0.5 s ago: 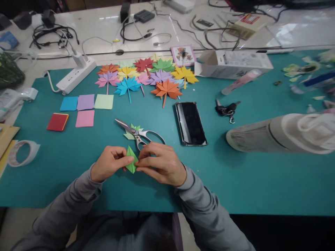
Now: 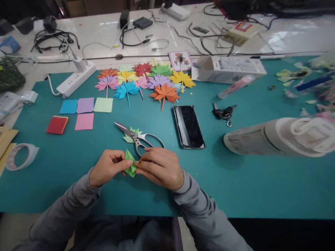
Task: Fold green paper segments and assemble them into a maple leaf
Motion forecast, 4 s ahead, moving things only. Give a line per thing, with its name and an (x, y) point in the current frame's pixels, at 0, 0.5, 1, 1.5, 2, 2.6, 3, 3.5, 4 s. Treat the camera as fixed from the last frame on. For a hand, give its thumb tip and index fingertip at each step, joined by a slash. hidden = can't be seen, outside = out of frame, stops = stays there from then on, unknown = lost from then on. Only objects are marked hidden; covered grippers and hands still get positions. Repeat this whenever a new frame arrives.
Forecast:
left hand: (136, 161)/(126, 168) (133, 160)/(126, 168) (134, 160)/(126, 168) (134, 161)/(128, 168) (135, 163)/(128, 168) (134, 160)/(127, 167) (136, 159)/(131, 162) stops
right hand: (135, 169)/(136, 166) (137, 162)/(136, 163) (138, 160)/(137, 165) (137, 158)/(137, 163) (136, 158)/(137, 164) stops

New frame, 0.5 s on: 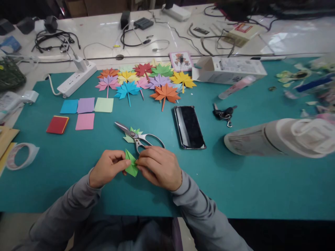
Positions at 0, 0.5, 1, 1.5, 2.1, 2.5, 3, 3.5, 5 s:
green folded paper leaf segment: (131, 164) (131, 163) (131, 163) (131, 163) (131, 162) (132, 161) (132, 162) (132, 161) (140, 155)
left hand: (134, 160)/(126, 168) (134, 161)/(127, 168) (135, 161)/(129, 168) (135, 163)/(129, 168) (135, 160)/(128, 167) (136, 160)/(131, 162) (136, 161)/(132, 164) (136, 160)/(131, 163) (135, 163)/(131, 158)
right hand: (137, 163)/(136, 163) (138, 160)/(138, 165) (137, 158)/(138, 163) (136, 159)/(137, 164) (135, 159)/(139, 166) (135, 157)/(141, 165) (134, 160)/(140, 166) (135, 159)/(140, 165) (140, 151)/(148, 161)

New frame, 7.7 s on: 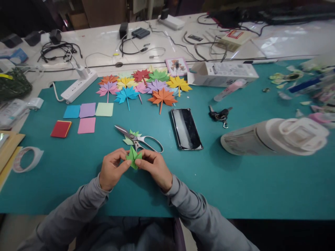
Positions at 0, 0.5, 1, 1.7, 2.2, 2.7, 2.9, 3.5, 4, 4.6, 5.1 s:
green folded paper leaf segment: (133, 158) (134, 158) (136, 158) (134, 163) (132, 167) (132, 167) (132, 167) (132, 167) (131, 168) (137, 157) (134, 157)
left hand: (132, 158)/(125, 167) (132, 158)/(126, 166) (134, 158)/(129, 166) (134, 157)/(128, 164) (131, 156)/(129, 164) (130, 158)/(131, 159) (129, 157)/(130, 158) (130, 156)/(130, 160) (128, 154)/(127, 160) (138, 163)/(127, 168) (136, 161)/(128, 167)
right hand: (132, 160)/(137, 163) (133, 158)/(140, 164) (131, 159)/(140, 165) (128, 164)/(140, 169) (130, 167)/(139, 171) (131, 168)/(138, 171) (130, 167)/(139, 171) (131, 167)/(141, 171) (130, 168)/(140, 171) (134, 158)/(140, 164) (135, 159)/(141, 163)

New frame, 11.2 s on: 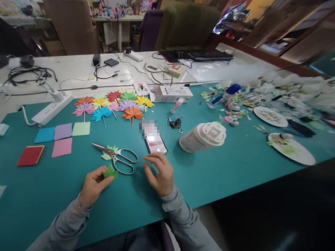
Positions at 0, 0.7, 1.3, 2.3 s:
right hand: (147, 161)/(144, 158) (117, 177)/(123, 183) (116, 178)/(124, 183) (115, 179)/(121, 183)

